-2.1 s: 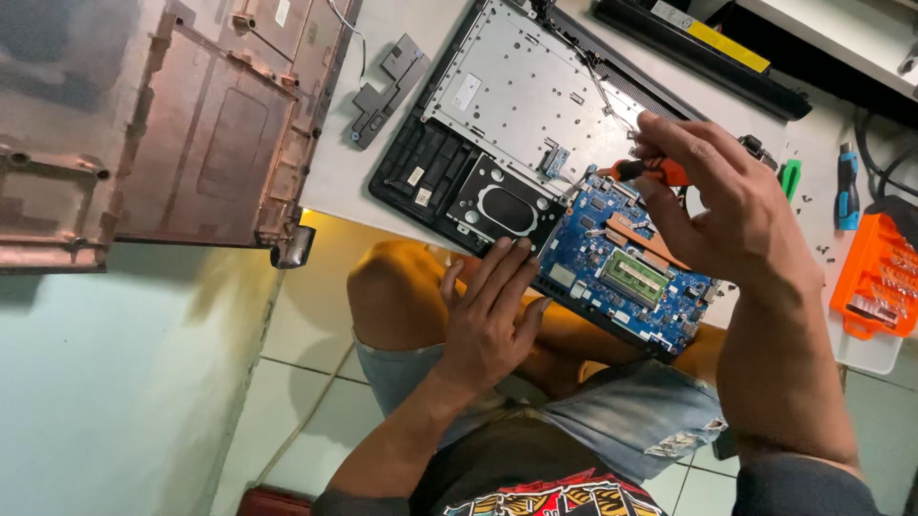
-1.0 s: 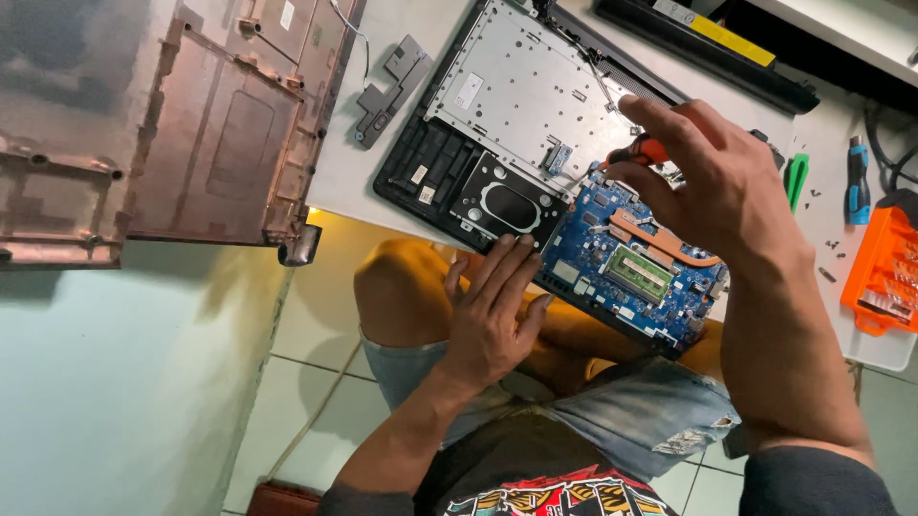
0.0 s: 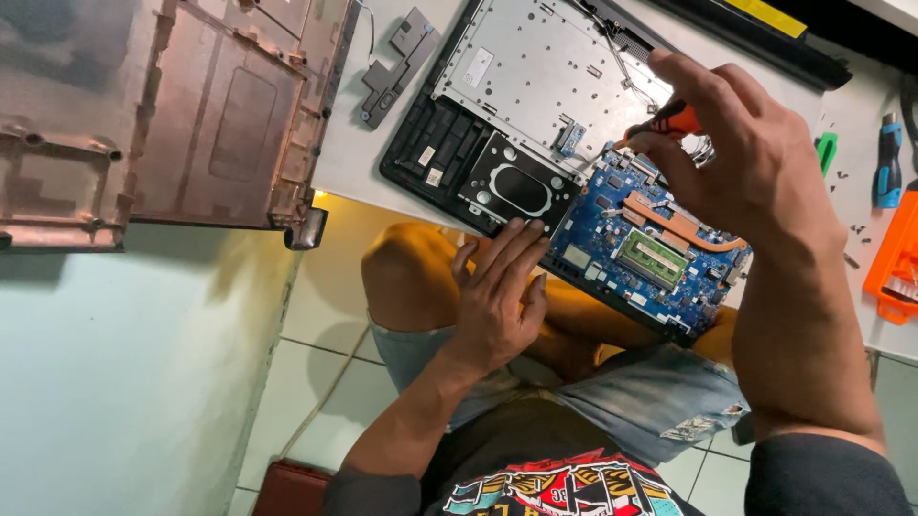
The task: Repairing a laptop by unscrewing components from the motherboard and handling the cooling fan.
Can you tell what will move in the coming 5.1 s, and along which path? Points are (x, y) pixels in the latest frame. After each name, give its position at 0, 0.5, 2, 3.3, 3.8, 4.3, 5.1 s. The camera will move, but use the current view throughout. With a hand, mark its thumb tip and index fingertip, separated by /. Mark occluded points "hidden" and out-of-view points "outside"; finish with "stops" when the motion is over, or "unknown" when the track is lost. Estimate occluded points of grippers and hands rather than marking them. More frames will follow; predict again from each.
orange and black screwdriver: (668, 122) (659, 120) (662, 117) (905, 239) outside (898, 354) (909, 343)
left hand: (533, 273)/(549, 244) (536, 274)/(549, 246) (538, 276)/(550, 245) (546, 274)/(550, 244) (542, 268)/(520, 250) stops
right hand: (631, 137)/(658, 62) (635, 140)/(655, 68) (660, 127)/(677, 63) (881, 246)/outside outside (869, 361)/outside (900, 346)/outside

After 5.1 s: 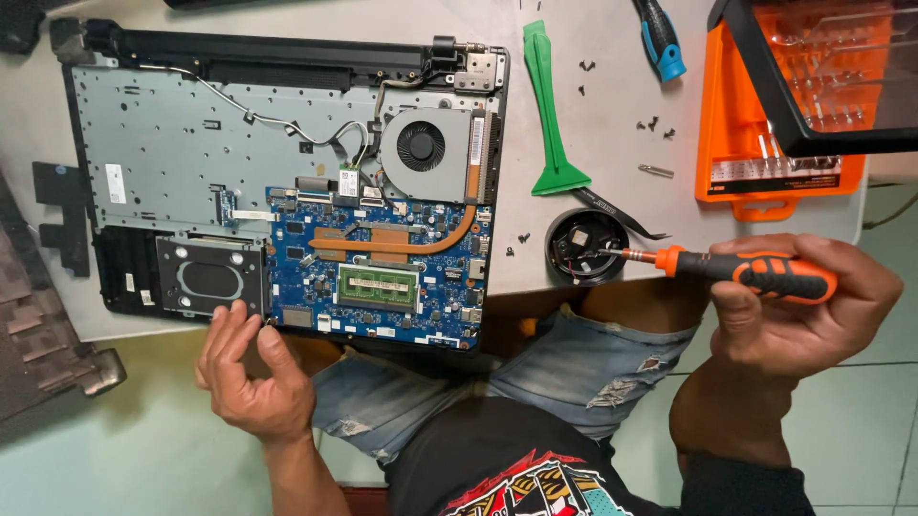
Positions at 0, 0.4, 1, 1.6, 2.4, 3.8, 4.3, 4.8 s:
orange and black screwdriver: (734, 269) (736, 277) (728, 306) (780, 292) (788, 306) (678, 299) (674, 312) (694, 301)
left hand: (263, 330)/(255, 320) (452, 345)/(418, 315) (596, 306)/(578, 280) (559, 244)/(559, 233) (598, 295)/(554, 221) (608, 294)/(565, 224) (608, 295)/(582, 231) (610, 294)/(585, 231)
right hand: (712, 281)/(806, 249) (742, 292)/(812, 249) (719, 324)/(813, 290) (770, 305)/(879, 283) (775, 320)/(880, 298) (661, 318)/(722, 332) (658, 330)/(717, 351) (679, 311)/(753, 317)

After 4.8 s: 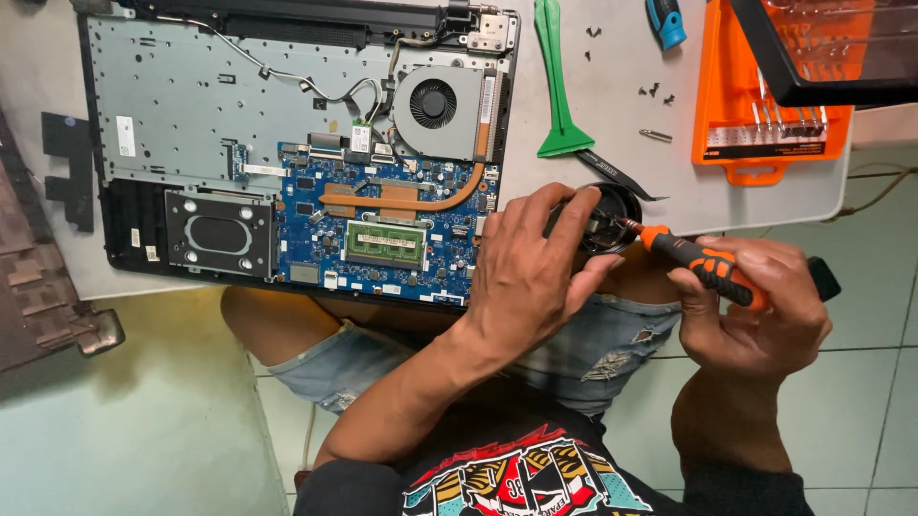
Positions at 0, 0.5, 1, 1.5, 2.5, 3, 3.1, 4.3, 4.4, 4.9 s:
orange and black screwdriver: (694, 259) (736, 270) (740, 270) (694, 265) (658, 255) (647, 264) (647, 265) (695, 269) (697, 274) (714, 273)
left hand: (613, 256)/(592, 193) (614, 256)/(624, 199) (619, 254)/(591, 217) (616, 256)/(616, 198) (608, 259)/(598, 200) (607, 258)/(597, 197) (607, 257)/(602, 193) (608, 259)/(594, 213) (607, 257)/(598, 209) (614, 253)/(626, 187)
right hand: (679, 270)/(749, 270) (720, 282)/(806, 274) (726, 283)/(812, 271) (673, 271)/(739, 276) (644, 269)/(678, 289) (638, 284)/(650, 297) (639, 286)/(651, 299) (677, 272)/(722, 276) (683, 278)/(725, 281) (700, 282)/(753, 279)

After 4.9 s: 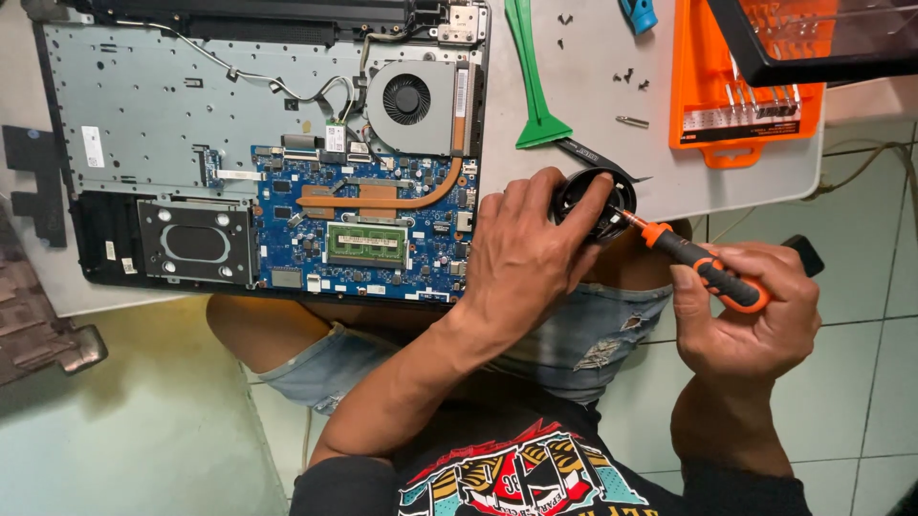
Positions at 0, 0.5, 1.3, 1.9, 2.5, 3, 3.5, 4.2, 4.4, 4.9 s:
orange and black screwdriver: (694, 258) (670, 254) (671, 256) (683, 267) (664, 266) (675, 270) (675, 253) (701, 244) (696, 247) (693, 246)
left hand: (596, 242)/(604, 175) (592, 244)/(599, 179) (587, 246)/(593, 186) (588, 244)/(593, 186) (586, 237)/(600, 181) (590, 242)/(591, 192) (578, 221)/(584, 190) (574, 247)/(576, 169) (577, 245)/(580, 157) (607, 259)/(567, 152)
right hand: (681, 268)/(733, 262) (652, 259)/(695, 261) (653, 259)/(693, 262) (661, 275)/(708, 272) (649, 274)/(684, 269) (658, 275)/(693, 266) (657, 255)/(689, 233) (684, 245)/(717, 228) (679, 250)/(711, 234) (676, 259)/(710, 238)

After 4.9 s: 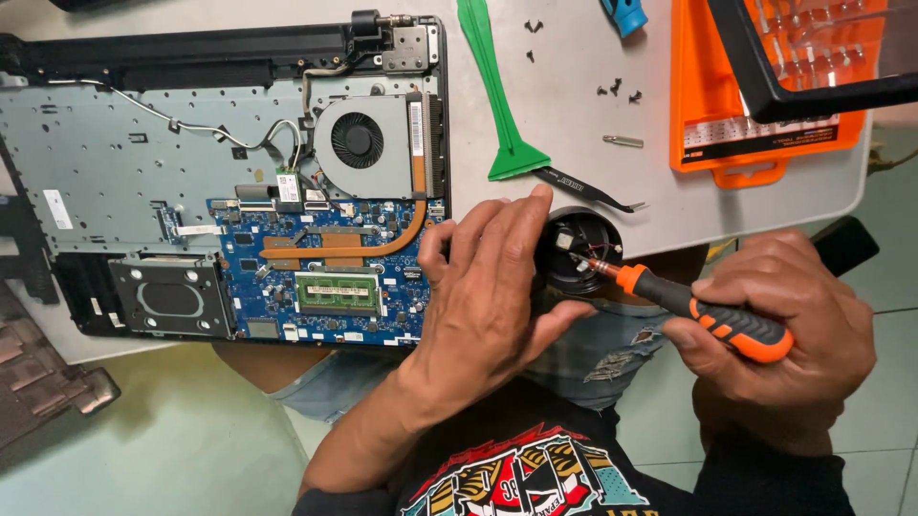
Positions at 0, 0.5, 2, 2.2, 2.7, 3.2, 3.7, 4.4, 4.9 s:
orange and black screwdriver: (688, 304) (668, 297) (667, 340) (666, 361) (730, 380) (546, 338) (545, 307) (671, 351) (702, 342)
left hand: (595, 304)/(537, 197) (570, 295)/(517, 198) (607, 301)/(598, 250) (605, 279)/(612, 269) (597, 286)/(581, 244) (394, 402)/(376, 377) (365, 431)/(345, 416) (600, 299)/(597, 256) (551, 256)/(562, 260)
right hand: (666, 321)/(711, 291) (641, 313)/(700, 296) (637, 353)/(690, 348) (635, 375)/(695, 374) (697, 394)/(764, 387) (527, 351)/(550, 335) (527, 314)/(546, 301) (646, 363)/(696, 337) (683, 358)/(731, 336)

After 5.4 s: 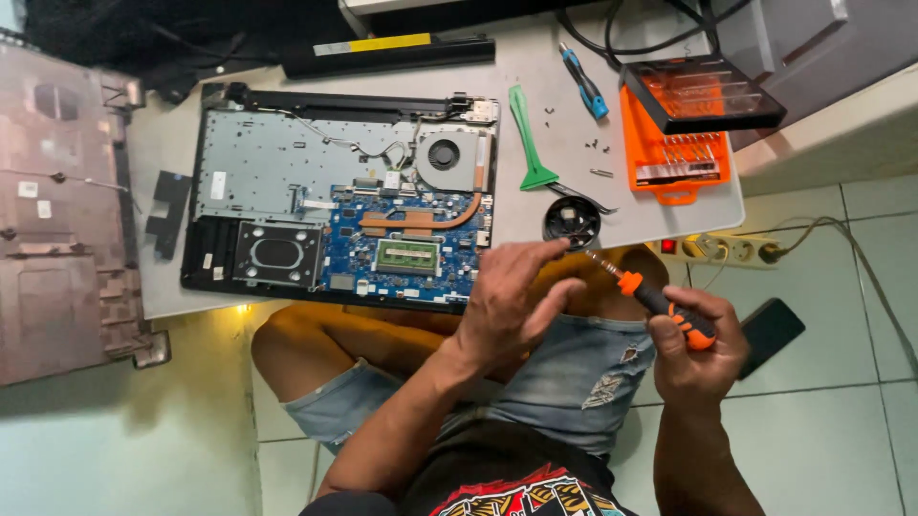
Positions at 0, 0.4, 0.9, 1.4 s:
orange and black screwdriver: (656, 301) (506, 386) (474, 475) (510, 481)
left hand: (577, 286)/(566, 248) (446, 376)/(462, 362) (456, 470)/(470, 456) (512, 457)/(515, 471)
right hand: (664, 319)/(675, 295) (511, 395)/(514, 369) (474, 492)/(478, 463) (521, 482)/(524, 474)

